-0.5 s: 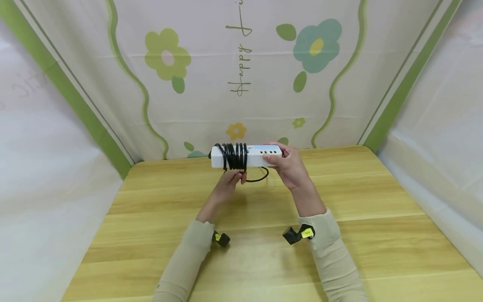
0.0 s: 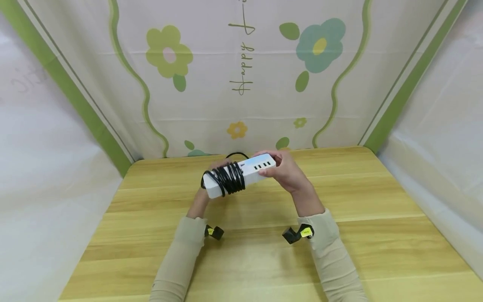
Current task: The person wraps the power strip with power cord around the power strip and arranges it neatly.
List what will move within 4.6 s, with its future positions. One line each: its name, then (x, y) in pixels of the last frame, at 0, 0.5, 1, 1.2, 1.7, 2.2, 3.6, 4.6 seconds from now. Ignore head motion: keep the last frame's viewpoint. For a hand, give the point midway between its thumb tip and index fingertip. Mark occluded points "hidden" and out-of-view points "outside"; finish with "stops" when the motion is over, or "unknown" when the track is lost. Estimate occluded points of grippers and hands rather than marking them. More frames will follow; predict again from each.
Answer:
white power strip with black cord: (240, 174) (240, 189) (241, 183) (244, 176) (252, 161) (259, 152) (243, 159) (239, 176)
left hand: (231, 171) (226, 167) (235, 170) (237, 169) (244, 174) (260, 182) (248, 169) unknown
right hand: (255, 167) (251, 181) (250, 177) (253, 172) (262, 157) (271, 150) (258, 156) (254, 169)

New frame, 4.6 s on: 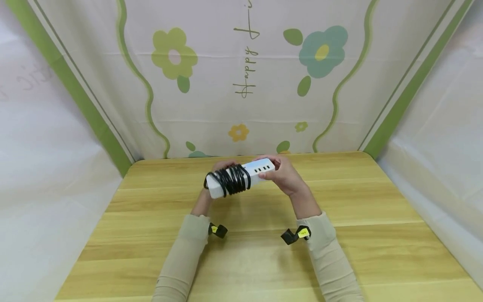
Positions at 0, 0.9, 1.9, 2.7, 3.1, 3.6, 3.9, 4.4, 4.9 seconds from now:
white power strip with black cord: (241, 177) (244, 190) (252, 164) (260, 154) (256, 154) (255, 153) (250, 155) (243, 162) (237, 181)
right hand: (255, 170) (253, 185) (261, 162) (272, 154) (269, 153) (270, 151) (268, 152) (259, 158) (252, 171)

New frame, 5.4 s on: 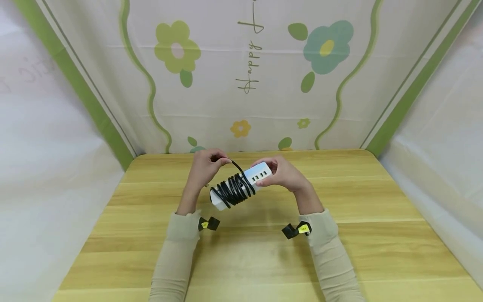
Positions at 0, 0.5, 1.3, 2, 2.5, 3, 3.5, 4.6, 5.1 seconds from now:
white power strip with black cord: (241, 185) (245, 175) (256, 159) (256, 156) (256, 156) (254, 156) (256, 154) (248, 157) (257, 163)
left hand: (230, 161) (238, 164) (257, 176) (266, 178) (263, 178) (263, 177) (265, 176) (257, 174) (229, 168)
right hand: (254, 178) (254, 170) (268, 156) (269, 153) (270, 153) (268, 153) (269, 152) (263, 153) (271, 161)

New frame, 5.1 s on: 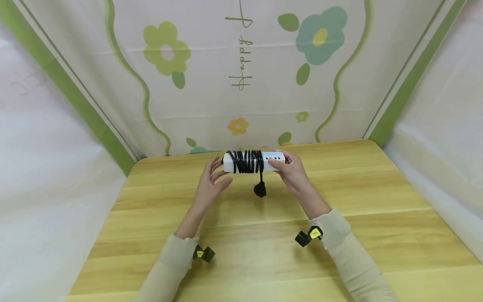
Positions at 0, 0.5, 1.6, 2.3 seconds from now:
white power strip with black cord: (254, 161) (249, 170) (249, 187) hidden
left hand: (226, 168) (226, 169) (228, 191) unknown
right hand: (268, 158) (265, 165) (270, 208) unknown

